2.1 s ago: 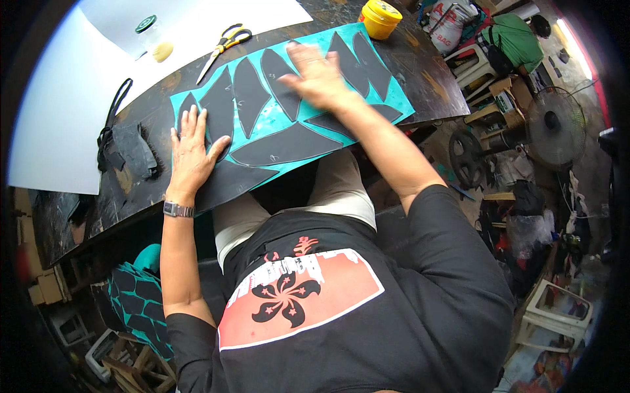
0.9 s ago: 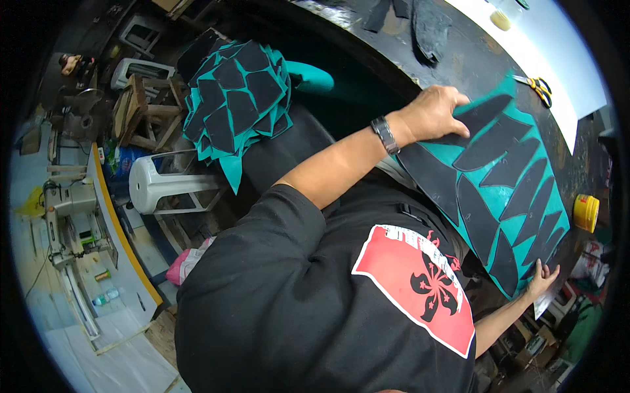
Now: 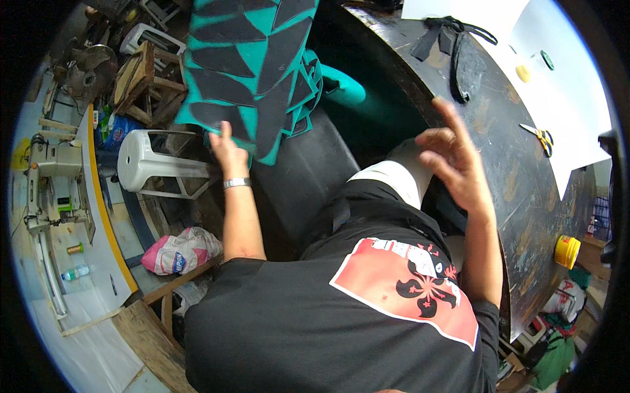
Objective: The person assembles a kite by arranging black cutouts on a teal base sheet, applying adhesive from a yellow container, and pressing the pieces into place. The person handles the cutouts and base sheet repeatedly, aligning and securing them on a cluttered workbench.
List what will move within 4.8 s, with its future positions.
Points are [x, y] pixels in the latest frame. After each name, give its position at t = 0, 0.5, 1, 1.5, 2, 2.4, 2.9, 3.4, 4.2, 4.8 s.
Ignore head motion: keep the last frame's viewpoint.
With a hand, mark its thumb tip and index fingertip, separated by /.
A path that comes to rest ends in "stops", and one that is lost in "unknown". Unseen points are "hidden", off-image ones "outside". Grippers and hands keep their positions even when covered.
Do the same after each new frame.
teal sheet with black cutouts: [246, 59] [251, 84] stops
plain rolled teal sheet: [342, 85] [342, 85] [342, 79] [363, 81] [370, 88] [352, 118] [328, 130] [352, 161] [359, 146] [346, 126]
yellow adhesive container: [566, 252] [566, 252] [566, 252] [566, 252] [566, 252] [566, 252] [566, 252] [556, 250] [516, 120] [505, 114]
yellow container lid: [573, 253] [573, 253] [573, 253] [573, 253] [573, 253] [573, 253] [573, 253] [565, 249] [522, 120] [517, 110]
left hand: [224, 119]/[216, 114] [264, 136]/[260, 139] [348, 79]/[324, 70] [389, 102]/[379, 83] [407, 115]/[392, 88] [366, 100]/[347, 85] [341, 115]/[340, 123] [376, 178]/[366, 178] [370, 139]/[350, 120] [500, 144]/[501, 98]
right hand: [424, 159]/[443, 101] [427, 204]/[438, 165] [446, 224]/[464, 192] [454, 224]/[467, 195] [509, 214]/[528, 202] [483, 207]/[509, 190] [492, 223]/[510, 197] [559, 241]/[570, 248] [499, 124]/[518, 103] [500, 109]/[514, 96]

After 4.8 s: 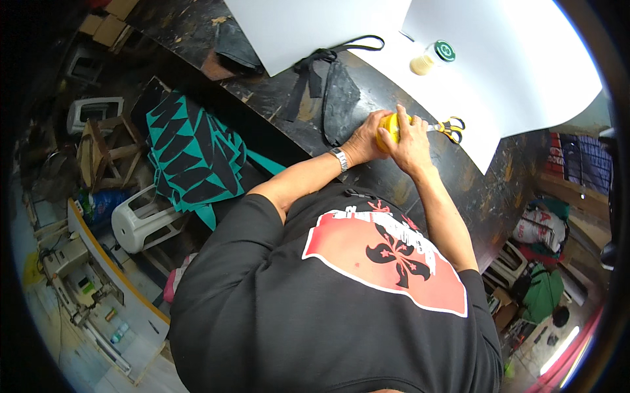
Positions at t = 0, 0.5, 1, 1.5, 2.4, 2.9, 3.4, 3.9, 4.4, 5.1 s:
yellow container lid: [399, 128] [468, 155] [448, 174] [438, 183] stops
left hand: [394, 152]/[388, 112] [391, 156]/[388, 111] [339, 169]/[349, 143] [343, 128]/[358, 118] [440, 256]/[435, 244] [435, 252]/[431, 245] [429, 252]/[420, 252] [410, 281]/[406, 279] [415, 282]/[413, 280] [399, 273]/[394, 271]
right hand: [381, 131]/[402, 106] [487, 156]/[470, 140] [462, 168]/[460, 164] [464, 176]/[478, 184] [452, 269]/[445, 255] [452, 271]/[443, 258] [431, 268]/[428, 264] [427, 268]/[425, 274] [434, 290]/[419, 273] [429, 292]/[417, 266]

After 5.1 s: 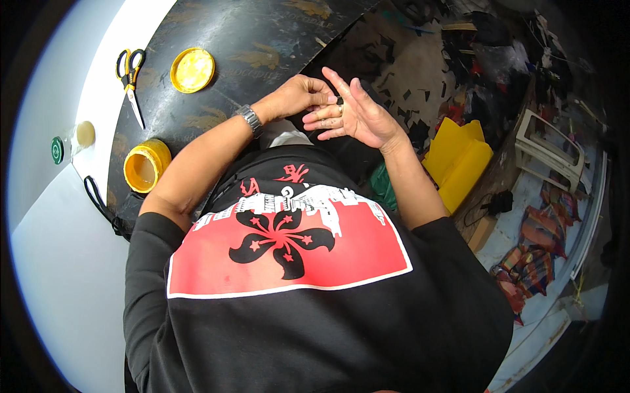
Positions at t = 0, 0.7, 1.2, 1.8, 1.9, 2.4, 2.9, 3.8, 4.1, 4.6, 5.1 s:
left hand: [331, 102]/[330, 104] [331, 60]/[331, 75] [333, 66]/[342, 79] [347, 76]/[356, 86] [348, 92]/[352, 96] [335, 94]/[333, 85] [368, 80]/[372, 85] [361, 92]/[357, 90] [351, 83]/[341, 91] [363, 68]/[359, 75] [353, 83]/[352, 90]
right hand: [359, 75]/[324, 74] [341, 74]/[342, 61] [347, 69]/[344, 58] [395, 71]/[366, 57] [401, 69]/[358, 58] [415, 76]/[364, 63] [392, 75]/[364, 54] [420, 94]/[360, 61] [435, 93]/[380, 60] [384, 79]/[370, 68] [346, 76]/[330, 75]

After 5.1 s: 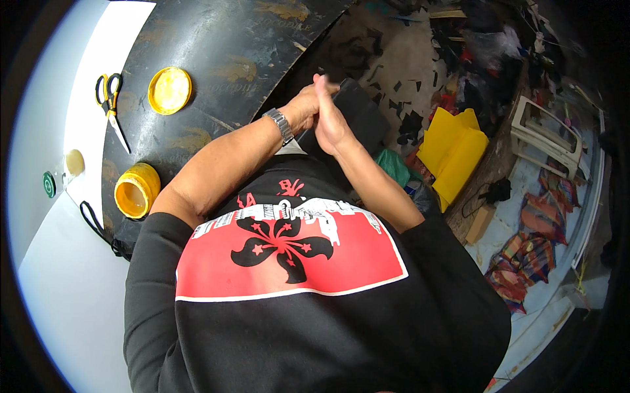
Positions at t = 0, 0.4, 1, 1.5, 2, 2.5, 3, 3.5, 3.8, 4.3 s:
rectangular metal can: hidden hidden hidden hidden hidden hidden [107, 341] [103, 331] [104, 330] [137, 349]
left hand: [338, 86]/[337, 91] [335, 68]/[331, 81] [342, 86]/[334, 84] [321, 87]/[316, 78] [318, 113]/[325, 90] [176, 253]/[159, 252] [121, 327]/[120, 330] [100, 336]/[97, 334] [102, 337]/[100, 333] [149, 353]/[147, 356]
right hand: [328, 82]/[313, 79] [334, 111]/[352, 68] [324, 122]/[331, 74] [311, 129]/[311, 131] [351, 44]/[345, 46] [75, 200]/[79, 215] [145, 205]/[147, 194] [212, 157]/[196, 138] [215, 164]/[201, 146] [188, 215]/[176, 199]

